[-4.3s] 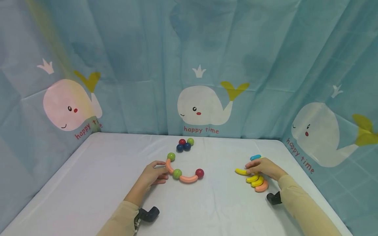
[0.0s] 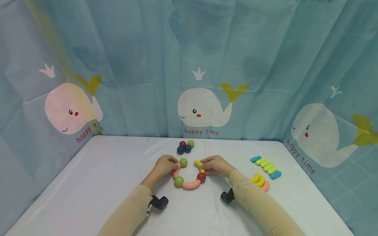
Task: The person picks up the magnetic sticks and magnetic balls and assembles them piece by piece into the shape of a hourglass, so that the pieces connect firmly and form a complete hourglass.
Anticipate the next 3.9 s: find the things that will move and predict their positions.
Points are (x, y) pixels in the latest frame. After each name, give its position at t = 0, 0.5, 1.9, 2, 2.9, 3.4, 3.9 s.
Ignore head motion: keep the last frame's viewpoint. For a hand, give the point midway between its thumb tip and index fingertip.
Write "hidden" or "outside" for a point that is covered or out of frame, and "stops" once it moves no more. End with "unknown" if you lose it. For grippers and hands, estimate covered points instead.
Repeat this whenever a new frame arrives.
left hand: (174, 166) (178, 168) (175, 171) (175, 171) (176, 173) stops
right hand: (196, 166) (195, 168) (200, 173) (199, 173) (250, 159) (274, 168) (280, 173)

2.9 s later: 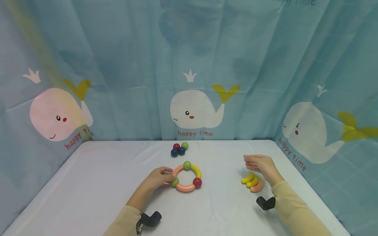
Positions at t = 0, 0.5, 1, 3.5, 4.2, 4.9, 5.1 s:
blue straight magnetic stick: (268, 173) (268, 173) (268, 173) (232, 165) (203, 169) (197, 172) (196, 173)
right hand: (243, 159) (267, 166) (273, 171) (231, 165) (200, 168) (193, 172) (191, 173)

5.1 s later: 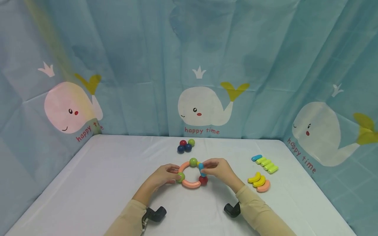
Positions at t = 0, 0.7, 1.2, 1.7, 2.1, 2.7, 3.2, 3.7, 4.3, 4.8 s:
right hand: (198, 169) (196, 171) (197, 167) (201, 171) (202, 174) (196, 167) (194, 171) (195, 173) (223, 155) (257, 156)

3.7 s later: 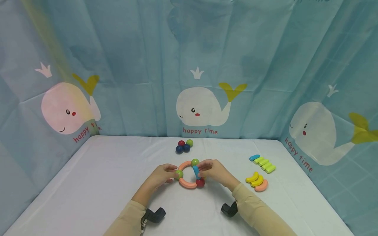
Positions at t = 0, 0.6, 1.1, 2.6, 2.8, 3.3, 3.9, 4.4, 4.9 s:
lime green straight magnetic stick: (270, 168) (270, 168) (270, 168) (270, 168) (270, 168) (269, 169) (263, 165) (230, 161) (207, 159)
right hand: (194, 173) (221, 155) (255, 156) (274, 166) (274, 167) (271, 168) (265, 163) (229, 158) (205, 156)

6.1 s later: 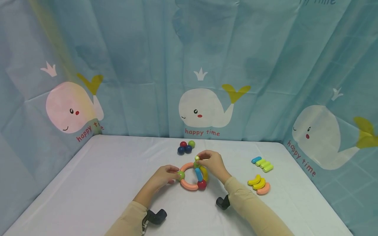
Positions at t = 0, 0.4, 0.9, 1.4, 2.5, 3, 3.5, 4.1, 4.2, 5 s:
magnetic assembly of pink curved sticks with green and red balls: (187, 177) (187, 177) (188, 178) (191, 181) (195, 181) stops
yellow curved magnetic stick: (205, 172) (205, 172) (206, 172) (207, 171) (195, 164) stops
blue straight magnetic stick: (199, 174) (199, 174) (200, 175) (204, 176) (202, 165) stops
lime green straight magnetic stick: (197, 161) (196, 161) (197, 163) (197, 164) (187, 164) stops
right hand: (193, 161) (192, 161) (206, 173) (207, 183) (210, 163) (242, 156) (264, 160) (274, 168) stops

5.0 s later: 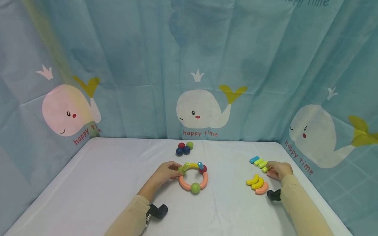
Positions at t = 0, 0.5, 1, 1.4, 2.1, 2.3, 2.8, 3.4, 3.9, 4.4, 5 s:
lime green straight magnetic stick: (265, 168) (254, 165) (227, 167) (215, 170) (201, 174) (198, 175) (196, 178) stops
right hand: (270, 168) (255, 164) (226, 166) (212, 169) (198, 173) (195, 175) (192, 177) (196, 172) (197, 167) (196, 168) (194, 171)

